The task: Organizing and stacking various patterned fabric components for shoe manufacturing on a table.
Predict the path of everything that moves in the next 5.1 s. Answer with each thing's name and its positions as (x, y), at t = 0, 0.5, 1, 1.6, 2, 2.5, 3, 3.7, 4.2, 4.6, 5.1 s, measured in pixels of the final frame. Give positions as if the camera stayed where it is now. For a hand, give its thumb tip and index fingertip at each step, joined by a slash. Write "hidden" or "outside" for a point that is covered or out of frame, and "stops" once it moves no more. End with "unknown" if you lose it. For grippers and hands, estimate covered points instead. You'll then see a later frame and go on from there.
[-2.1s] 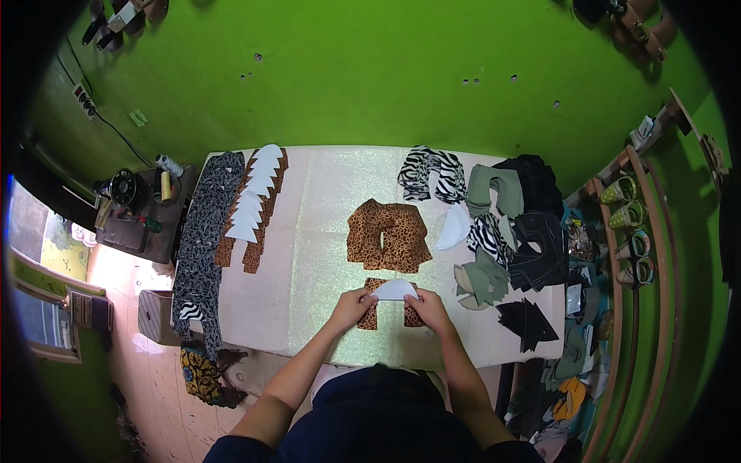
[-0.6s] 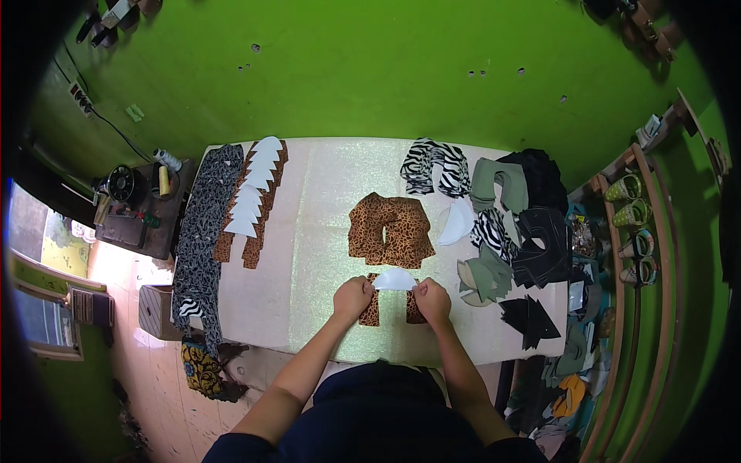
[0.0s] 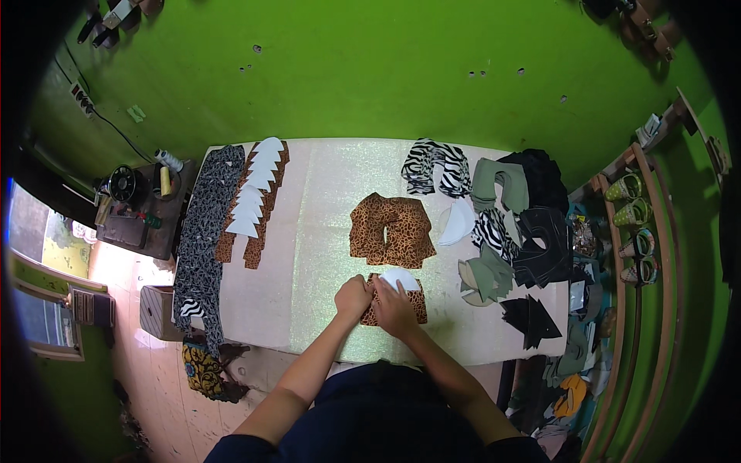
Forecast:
leopard-print U-shaped fabric piece: (370, 310) (373, 308) (373, 309) (376, 307) (376, 311) (360, 317) (281, 309) (234, 258) (228, 253) (226, 253) (222, 254)
white half-moon piece: (398, 278) (394, 278) (395, 280) (398, 280) (392, 283) (382, 290) (298, 283) (247, 239) (239, 234) stops
left hand: (373, 286)/(363, 289) (373, 288)/(364, 290) (374, 288)/(364, 291) (375, 289)/(366, 290) (382, 289)/(374, 270) (372, 296)/(370, 286) (288, 291)/(286, 283) (238, 245)/(237, 239) (237, 243)/(234, 228) (250, 257)/(247, 237) (259, 263)/(260, 243)
right hand: (375, 302)/(377, 280) (396, 301)/(412, 276) (411, 301)/(430, 280) (416, 287)/(425, 277) (408, 290)/(412, 284) (403, 295)/(406, 286) (321, 289)/(324, 284) (270, 250)/(276, 249) (264, 246)/(269, 236) unknown

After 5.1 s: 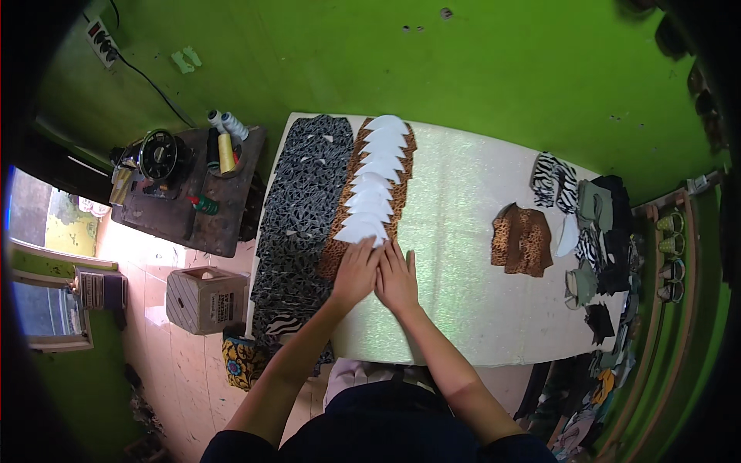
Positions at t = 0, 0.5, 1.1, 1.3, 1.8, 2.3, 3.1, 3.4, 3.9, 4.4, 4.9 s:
leopard-print U-shaped fabric piece: hidden (521, 226) (525, 227) (531, 244) (513, 296) (512, 308) stops
white half-moon piece: hidden hidden hidden hidden hidden hidden (552, 237) (543, 251) (539, 260) (550, 250) (520, 283)
white half-moon piece: hidden hidden hidden hidden hidden hidden hidden hidden hidden (563, 267) (558, 248)
left hand: (376, 267)/(380, 244) (500, 250)/(503, 240) (517, 238)/(512, 236) (518, 241)/(515, 233) (513, 272)/(509, 268) (510, 279)/(512, 270) (542, 265)/(539, 256) (547, 260)/(544, 256) (535, 262)/(537, 262) (546, 247)/(545, 252) (509, 284)/(508, 284)
right hand: (378, 269)/(384, 247) (518, 248)/(522, 237) (527, 237)/(528, 231) (540, 242)/(540, 237) (537, 276)/(535, 267) (533, 284)/(534, 276) (549, 245)/(552, 244) (539, 267)/(545, 255) (541, 271)/(544, 261) (579, 265)/(574, 260) (531, 291)/(529, 289)

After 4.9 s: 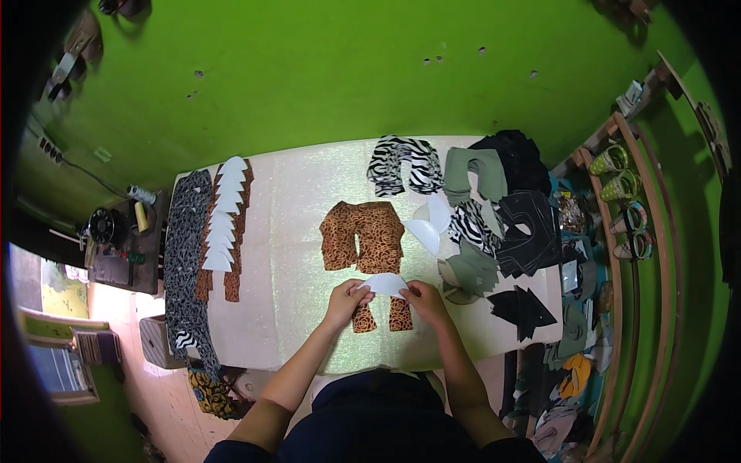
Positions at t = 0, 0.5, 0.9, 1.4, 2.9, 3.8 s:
white half-moon piece: (384, 284) (383, 312) (382, 313) (383, 283) (379, 288) (377, 288)
left hand: (367, 286)/(370, 287) (369, 322)/(367, 314) (365, 321)/(362, 316) (365, 291)/(358, 291) (363, 306)/(364, 296) (364, 294)/(359, 281)
right hand: (401, 290)/(403, 288) (396, 317)/(401, 311) (399, 318)/(403, 313) (399, 286)/(406, 286) (374, 308)/(370, 296) (401, 291)/(409, 280)

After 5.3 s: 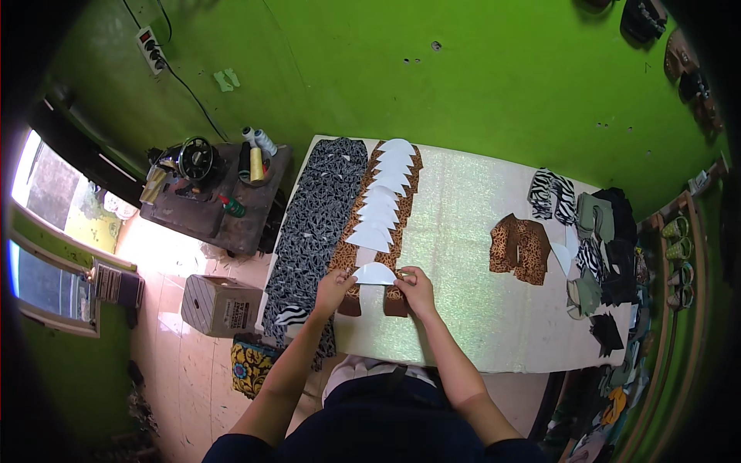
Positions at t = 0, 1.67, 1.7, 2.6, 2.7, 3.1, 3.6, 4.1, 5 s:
leopard-print U-shaped fabric piece: (351, 296) (337, 266) stops
white half-moon piece: (374, 274) (360, 249) stops
white half-moon piece: (562, 257) (562, 257) (562, 257) (562, 257) (562, 257) (562, 257) (562, 257) (562, 257) (546, 263)
leopard-print U-shaped fabric piece: hidden hidden hidden (531, 235) (533, 233) (542, 229) (548, 265) (534, 313) (534, 313)
left hand: (354, 280)/(346, 279) (435, 285)/(436, 275) (445, 286)/(445, 279) (505, 236)/(506, 225) (504, 233)/(504, 225) (514, 237)/(510, 231) (518, 251)/(514, 246) (502, 288)/(495, 282) (549, 277)/(543, 268)
right hand: (395, 282)/(402, 269) (451, 276)/(450, 272) (463, 276)/(463, 272) (520, 237)/(520, 227) (521, 234)/(521, 224) (523, 236)/(527, 225) (545, 254)/(545, 247) (542, 283)/(544, 274) (547, 274)/(546, 272)

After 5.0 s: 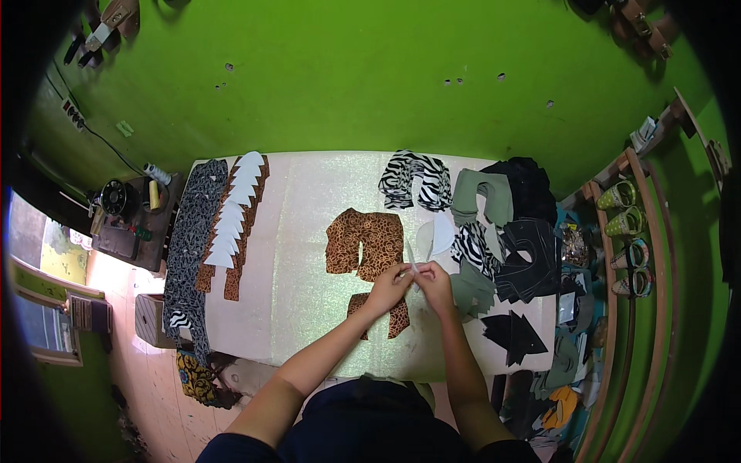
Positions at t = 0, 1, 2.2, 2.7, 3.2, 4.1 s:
white half-moon piece: (412, 259) (434, 256) stops
white half-moon piece: (411, 259) (392, 281) (379, 295) stops
left hand: (412, 275)/(409, 265) (385, 282)/(385, 285) (358, 299)/(358, 293) (357, 299)/(358, 296) (360, 302)/(359, 296) (369, 327)/(367, 305)
right hand: (414, 271)/(416, 269) (419, 276)/(427, 260) (391, 299)/(397, 294) (392, 300)/(397, 295) (391, 301)/(398, 298) (375, 323)/(384, 301)

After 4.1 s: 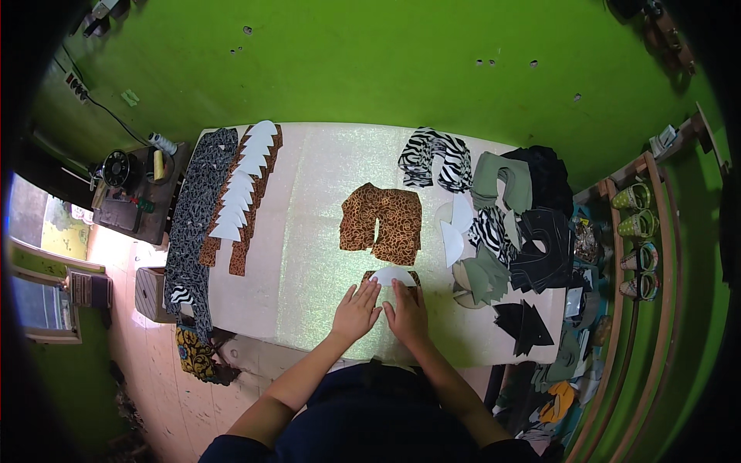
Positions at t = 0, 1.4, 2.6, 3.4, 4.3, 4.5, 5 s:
leopard-print U-shaped fabric piece: (370, 289) (374, 306) (226, 292) (205, 251) stops
white half-moon piece: (393, 278) (393, 277) (247, 269) (222, 237) stops
left hand: (380, 308)/(378, 285) (378, 284)/(371, 269) (238, 278)/(239, 280) (224, 252)/(221, 238) (267, 268)/(269, 255) (312, 263)/(312, 258) (366, 223)/(355, 209)
right hand: (386, 303)/(396, 281) (409, 282)/(415, 272) (276, 278)/(280, 269) (248, 253)/(253, 241) (273, 268)/(275, 263) (329, 261)/(331, 256) (405, 226)/(422, 217)

